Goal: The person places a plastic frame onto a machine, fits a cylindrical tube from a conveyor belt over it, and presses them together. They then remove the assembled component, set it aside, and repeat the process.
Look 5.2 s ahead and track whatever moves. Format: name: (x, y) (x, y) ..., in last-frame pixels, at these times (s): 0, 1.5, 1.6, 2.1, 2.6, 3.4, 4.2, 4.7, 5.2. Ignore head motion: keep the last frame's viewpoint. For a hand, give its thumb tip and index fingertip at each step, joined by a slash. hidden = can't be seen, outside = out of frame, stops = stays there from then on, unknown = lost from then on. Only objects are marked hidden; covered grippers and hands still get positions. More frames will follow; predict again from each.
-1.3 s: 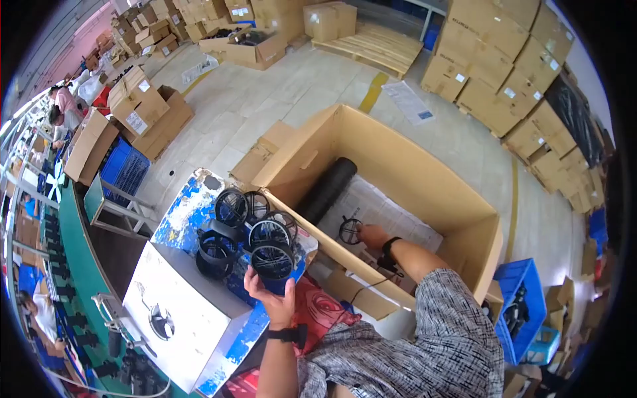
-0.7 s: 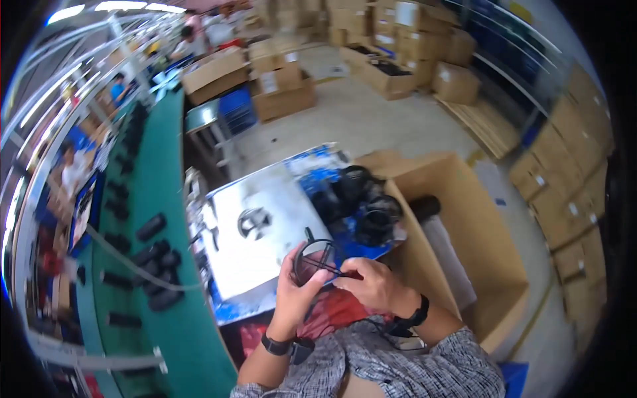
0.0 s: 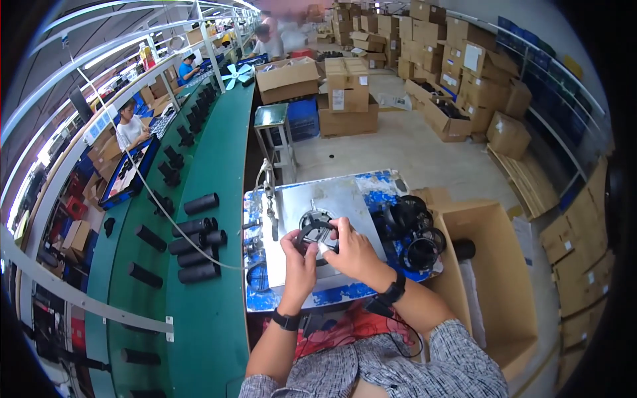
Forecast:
black plastic ring frame: (318, 237) (310, 221) stops
black cylindrical tube: (162, 204) (162, 204) (162, 204) (162, 204) (162, 204) (142, 215) (209, 206) (195, 215) (195, 215)
black cylindrical tube: (150, 237) (150, 237) (150, 237) (150, 237) (150, 237) (150, 237) (150, 237) (131, 237) (165, 276)
left hand: (313, 245)/(301, 233) (230, 224)/(239, 229) (228, 225)/(243, 231) (235, 219)/(236, 218) (319, 240)/(317, 231) (158, 222)/(152, 212) (191, 197)/(193, 197) (155, 234)/(147, 232) (156, 268)/(161, 268)
right hand: (327, 250)/(334, 224) (308, 241)/(320, 204) (307, 241)/(321, 204) (316, 236)/(322, 204) (326, 213)/(324, 204) (342, 248)/(352, 249) (358, 255)/(363, 256) (351, 254)/(355, 253) (351, 251)/(354, 248)

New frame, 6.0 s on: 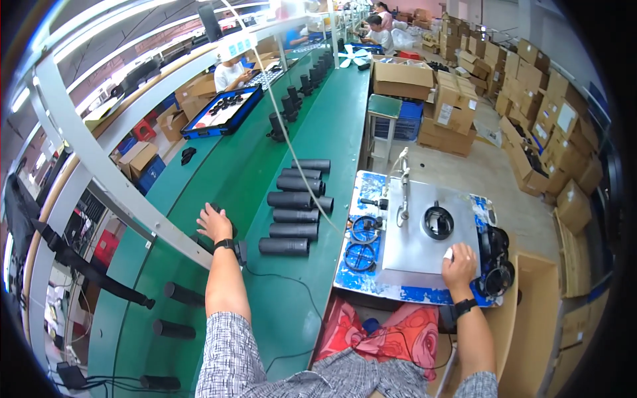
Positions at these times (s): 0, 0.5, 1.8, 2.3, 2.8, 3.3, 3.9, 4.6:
black plastic ring frame: (437, 222) (437, 222) (437, 222) (437, 222) (440, 225) (322, 220) (228, 213) (292, 190)
black cylindrical tube: (215, 212) (402, 265) (446, 207) (451, 208) (451, 209) (399, 278) (218, 200) (280, 179)
left hand: (224, 213)/(205, 204) (391, 277)/(389, 246) (364, 206)/(363, 197) (366, 208)/(363, 197) (376, 215)/(371, 196) (397, 292)/(392, 257) (216, 194)/(205, 184) (331, 269)/(328, 258)
right hand: (450, 255)/(453, 252) (391, 285)/(403, 248) (434, 225)/(445, 205) (436, 222)/(448, 204) (439, 223)/(451, 207) (387, 293)/(394, 257) (457, 306)/(461, 298) (505, 286)/(510, 284)

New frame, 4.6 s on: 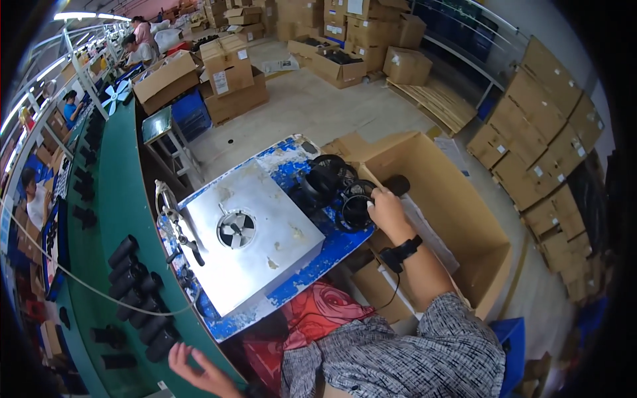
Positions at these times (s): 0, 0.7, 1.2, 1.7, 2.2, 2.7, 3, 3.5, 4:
black plastic ring frame: (357, 211) (254, 297) (248, 317) (266, 311) (252, 276) (228, 227) (233, 231) (227, 233) (235, 228)
left hand: (191, 353)/(181, 348) (268, 291)/(249, 274) (234, 319)/(232, 289) (281, 307)/(264, 291) (252, 277)/(232, 271) (229, 228)/(216, 226) (228, 237)/(217, 234) (153, 266)/(171, 267) (231, 259)/(227, 246)
right hand: (371, 205)/(375, 199) (284, 279)/(260, 259) (270, 331)/(245, 318) (285, 296)/(272, 276) (267, 275)/(266, 240) (242, 225)/(242, 203) (248, 227)/(240, 204) (238, 254)/(236, 207) (246, 223)/(239, 202)

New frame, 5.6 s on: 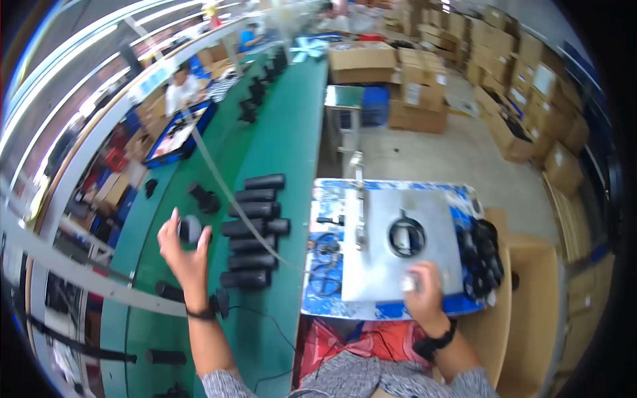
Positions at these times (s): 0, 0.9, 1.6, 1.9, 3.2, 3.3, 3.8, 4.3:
black plastic ring frame: (406, 237) (406, 237) (406, 237) (406, 237) (406, 237) (406, 237) (363, 310) (163, 347)
black cylindrical tube: (189, 232) (403, 222) (406, 223) (405, 222) (401, 221) (397, 221) (401, 313) (139, 363)
left hand: (207, 229)/(177, 209) (308, 247)/(302, 232) (312, 225)/(306, 215) (313, 227)/(307, 216) (310, 224)/(303, 210) (308, 225)/(301, 208) (334, 358)/(300, 339) (140, 356)/(120, 355)
right hand: (406, 283)/(412, 273) (383, 232)/(405, 208) (392, 239)/(403, 207) (392, 237)/(404, 212) (390, 236)/(402, 211) (389, 236)/(400, 211) (383, 325)/(393, 280) (369, 335)/(366, 318)

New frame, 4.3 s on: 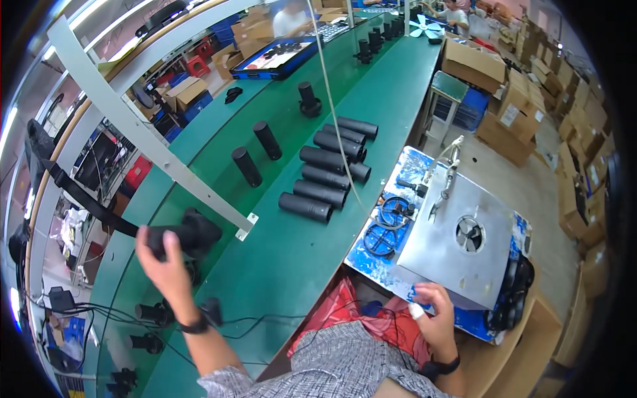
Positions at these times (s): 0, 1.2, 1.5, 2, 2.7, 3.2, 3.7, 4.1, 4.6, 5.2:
black plastic ring frame: (202, 234) (259, 157) stops
black plastic ring frame: hidden hidden hidden hidden hidden hidden (510, 270) (521, 271) (462, 281) (454, 256)
black cylindrical tube: (167, 240) (252, 146) stops
black cylindrical tube: (267, 140) (267, 140) (281, 124) (270, 130) (297, 241) (292, 239) stops
black cylindrical tube: (247, 166) (254, 162) (264, 161) (268, 165) (300, 221) (294, 219) stops
left hand: (176, 232)/(152, 223) (257, 142)/(243, 123) (275, 139)/(265, 108) (253, 139)/(238, 128) (273, 204)/(274, 203) (273, 221)/(264, 210) (300, 240)/(282, 219) (327, 277)/(313, 255) (459, 283)/(463, 263) (447, 259)/(444, 238)
right hand: (407, 310)/(414, 292) (425, 326)/(430, 315) (442, 339)/(446, 332) (432, 338)/(437, 330) (419, 350)/(425, 341) (466, 338)/(471, 333) (507, 277)/(517, 274) (516, 283)/(532, 270) (472, 304)/(488, 272) (456, 269)/(479, 255)

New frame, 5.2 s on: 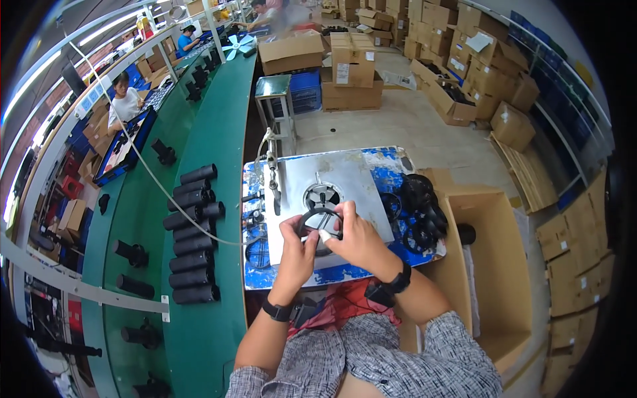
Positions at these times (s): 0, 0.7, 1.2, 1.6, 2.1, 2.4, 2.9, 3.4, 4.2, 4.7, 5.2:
black plastic ring frame: (320, 226) (321, 196) (316, 197) stops
black cylindrical tube: (135, 287) (135, 287) (135, 287) (135, 287) (135, 287) (135, 287) (135, 287) (140, 264) (332, 174) (322, 178) (321, 181)
left hand: (315, 233)/(301, 219) (315, 194)/(304, 186) (243, 201)/(245, 197) (224, 185)/(246, 195) (323, 218)/(324, 202) (320, 218)/(320, 210) (216, 236)/(211, 226) (136, 252)/(126, 245) (284, 265)/(273, 248) (245, 241)/(239, 229) (248, 194)/(244, 189)
right hand: (328, 236)/(341, 210) (332, 198)/(336, 178) (321, 214)/(329, 180) (320, 215)/(332, 180) (326, 192)/(325, 177) (331, 188)/(329, 181) (348, 196)/(348, 182) (361, 223)/(359, 216) (326, 186)/(337, 162) (319, 195)/(333, 173) (314, 200)/(328, 175)

